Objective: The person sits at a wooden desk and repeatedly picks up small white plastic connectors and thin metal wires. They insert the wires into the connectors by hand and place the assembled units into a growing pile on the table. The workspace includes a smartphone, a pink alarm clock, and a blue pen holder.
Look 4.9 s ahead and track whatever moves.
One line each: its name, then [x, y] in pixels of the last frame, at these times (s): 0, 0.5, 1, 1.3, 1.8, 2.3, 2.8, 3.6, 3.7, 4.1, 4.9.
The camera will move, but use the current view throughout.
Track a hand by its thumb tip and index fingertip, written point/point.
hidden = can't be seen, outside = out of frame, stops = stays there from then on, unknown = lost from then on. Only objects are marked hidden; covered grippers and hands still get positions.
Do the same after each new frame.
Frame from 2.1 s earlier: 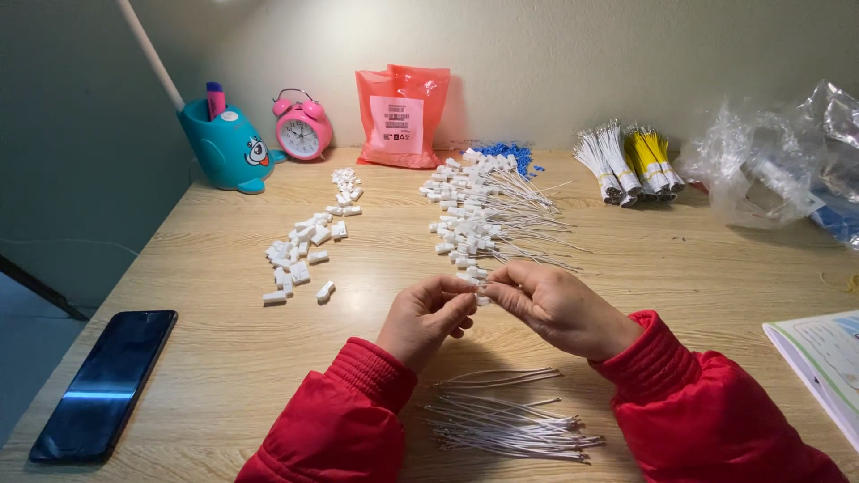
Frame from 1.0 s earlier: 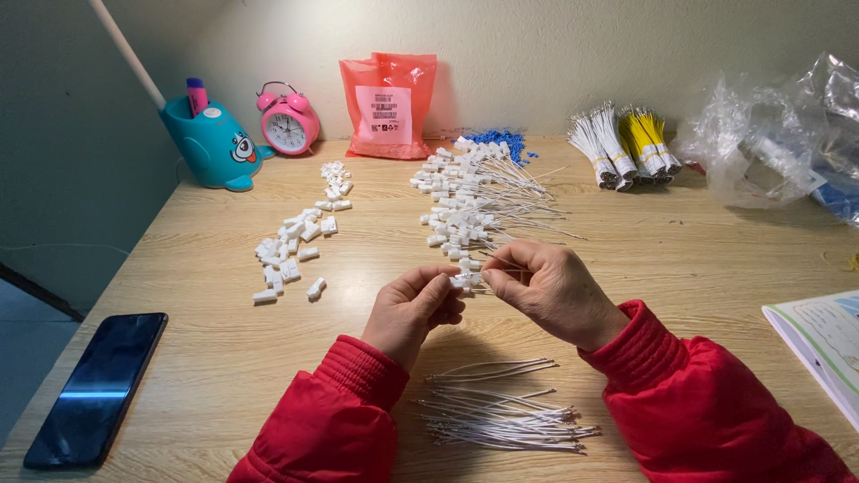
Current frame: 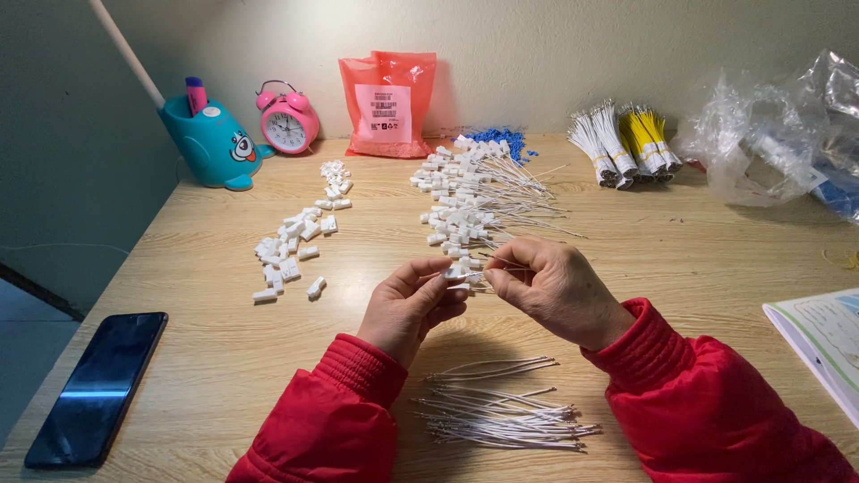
small white plastic connector: [455, 272] [458, 275] [461, 280] [462, 266] [467, 233] hidden hidden hidden hidden hidden hidden
small white plastic connector: [315, 287] [315, 287] [315, 287] [315, 287] [379, 287] [453, 288] [449, 286] [452, 290] [453, 290] [460, 291] [461, 292]
thin white wire: [502, 268] [500, 269] [494, 277] [489, 261] [496, 238] hidden hidden hidden hidden hidden hidden
left hand: [446, 279]/[449, 264] [449, 280]/[452, 267] [452, 283]/[455, 270] [415, 272]/[410, 245] [335, 284]/[329, 282] [447, 287]/[457, 277] [443, 284]/[453, 276] [444, 287]/[453, 278] [445, 287]/[454, 278] [447, 291]/[450, 282] [452, 289]/[453, 284]
right hand: [492, 279]/[487, 276] [487, 280]/[484, 277] [480, 283]/[473, 279] [491, 259]/[480, 260] [507, 248]/[493, 232] [488, 277]/[487, 279] [489, 281]/[489, 282] [494, 285]/[488, 285] [494, 285]/[487, 287] [487, 293]/[483, 294] [477, 292]/[474, 292]

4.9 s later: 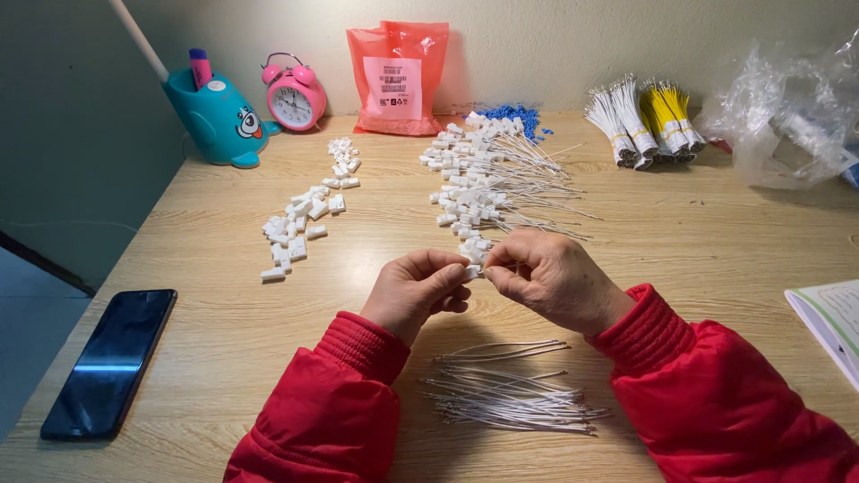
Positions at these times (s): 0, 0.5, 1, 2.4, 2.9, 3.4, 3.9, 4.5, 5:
bundle of thin white wires: [513, 393] [513, 393] [513, 393] [496, 294] [507, 293] [545, 279] [530, 287] [489, 210] [505, 225]
small white plastic connector: [472, 272] [475, 264] [485, 302] [485, 302] [485, 302] [485, 302] [485, 302] hidden hidden
small white plastic connector: [272, 274] [272, 274] [272, 274] [272, 274] [272, 274] hidden hidden [450, 228] hidden
thin white wire: [494, 270] [492, 263] [534, 285] hidden hidden hidden hidden hidden hidden
left hand: [463, 270]/[464, 264] [468, 266]/[468, 257] [473, 278]/[479, 269] [379, 234]/[422, 219] [394, 256]/[453, 231] [327, 271]/[321, 249] [289, 273]/[275, 271] [454, 234]/[453, 219] [471, 250]/[468, 242]
right hand: [490, 272]/[486, 272] [489, 260]/[487, 260] [502, 412]/[481, 337] [509, 309]/[522, 324] [500, 307]/[518, 336] [530, 301]/[522, 305] [512, 298]/[517, 316] [483, 222]/[486, 228] [483, 239]/[495, 248]

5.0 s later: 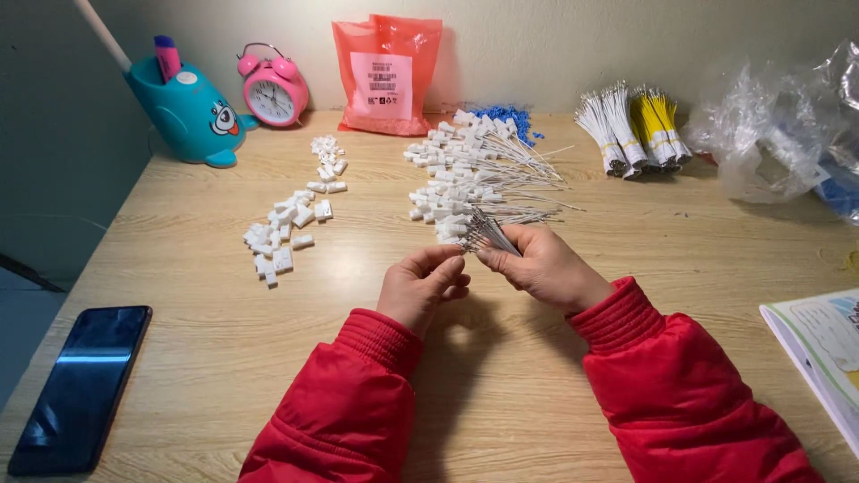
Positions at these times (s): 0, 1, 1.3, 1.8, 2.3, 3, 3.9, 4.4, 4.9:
left hand: [463, 262]/[459, 251] [457, 254]/[455, 262] [446, 255]/[454, 244] [453, 264]/[456, 242] [444, 247]/[440, 238] [438, 250]/[440, 242] [445, 250]/[444, 247] [448, 253]/[447, 249] [455, 249]/[451, 244]

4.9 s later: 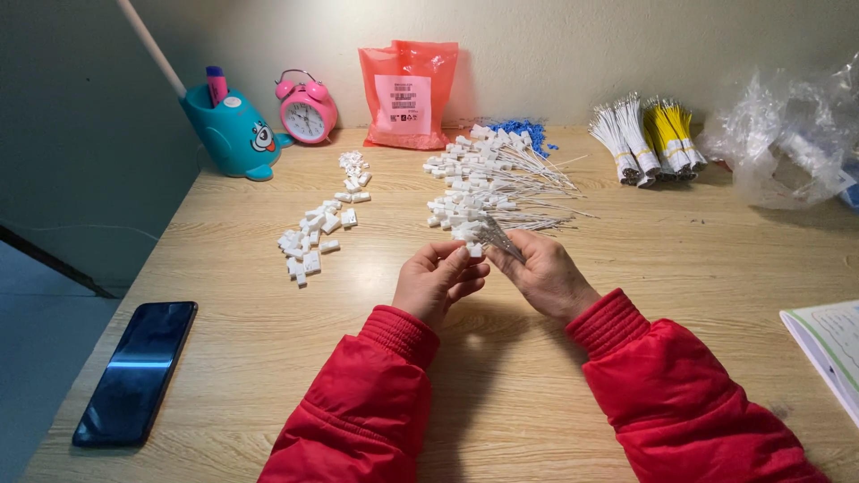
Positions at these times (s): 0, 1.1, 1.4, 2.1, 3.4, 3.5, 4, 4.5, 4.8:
bundle of thin white wires: [501, 241] [508, 231] [500, 246] [511, 240] [499, 251] [498, 252] [490, 251] [588, 184] [543, 207]
small white plastic connector: [474, 250] hidden hidden [461, 261] [468, 265] [469, 266] [465, 264] [440, 258] [440, 258]
left hand: [467, 250]/[464, 246] [425, 245]/[435, 232] [473, 255]/[474, 250] [466, 270]/[463, 243] [473, 275]/[467, 243] [475, 271]/[469, 244] [474, 269]/[465, 241] [431, 258]/[432, 234] [327, 267]/[298, 248]
right hand: [492, 248]/[499, 255] [497, 242]/[500, 256] [485, 259]/[499, 273] [504, 255]/[505, 259] [495, 264]/[502, 267] [491, 264]/[497, 268] [487, 266]/[489, 269] [572, 189]/[568, 197] [536, 210]/[538, 231]

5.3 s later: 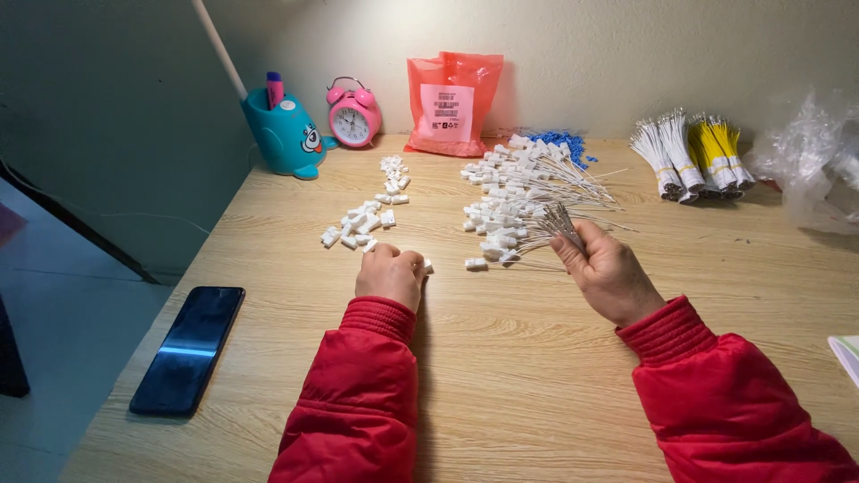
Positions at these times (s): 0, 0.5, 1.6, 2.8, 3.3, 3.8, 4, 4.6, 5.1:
bundle of thin white wires: [566, 229] [550, 247] [549, 249] [538, 255] [536, 255] [531, 257] [530, 257] [617, 199] [534, 251]
small white plastic connector: [427, 266] [408, 260] stops
left hand: [423, 269]/[418, 265] [474, 256]/[471, 238] [490, 257]/[493, 254] [496, 266]/[498, 251] [500, 269]/[502, 255] [500, 267]/[502, 255] [501, 269]/[503, 256] [490, 267]/[486, 239] [407, 278]/[398, 270]
right hand: [558, 237]/[558, 250] [529, 258]/[531, 266] [530, 266]/[533, 271] [529, 269]/[537, 283] [531, 270]/[535, 281] [525, 272]/[532, 284] [524, 273]/[528, 283] [608, 204]/[610, 225] [523, 262]/[535, 284]

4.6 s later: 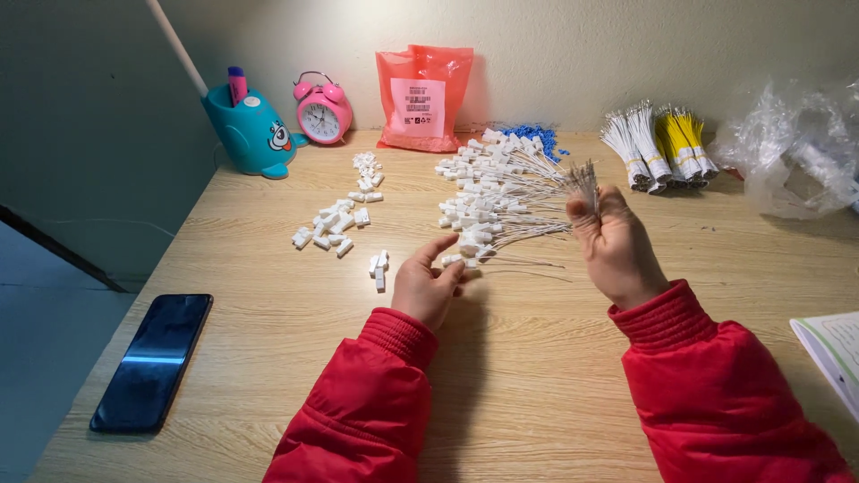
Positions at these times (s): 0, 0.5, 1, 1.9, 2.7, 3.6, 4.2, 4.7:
bundle of thin white wires: [588, 192] [508, 246] [509, 250] [513, 247] [508, 253] [503, 257] [559, 212] [579, 200]
small white plastic connector: [380, 280] hidden hidden [462, 265] [470, 262] [481, 266] [472, 268] [483, 271]
left hand: [467, 263]/[462, 235] [384, 277]/[374, 269] [479, 274]/[479, 265] [460, 259]/[463, 244] [464, 261]/[464, 243] [478, 267]/[473, 254] [466, 264]/[470, 250] [478, 276]/[486, 255]
right hand: [580, 196]/[582, 217] [498, 257]/[510, 279] [498, 264]/[511, 280] [502, 269]/[502, 273] [500, 273]/[507, 274] [494, 274]/[498, 271] [545, 218]/[542, 228] [558, 209]/[551, 216]

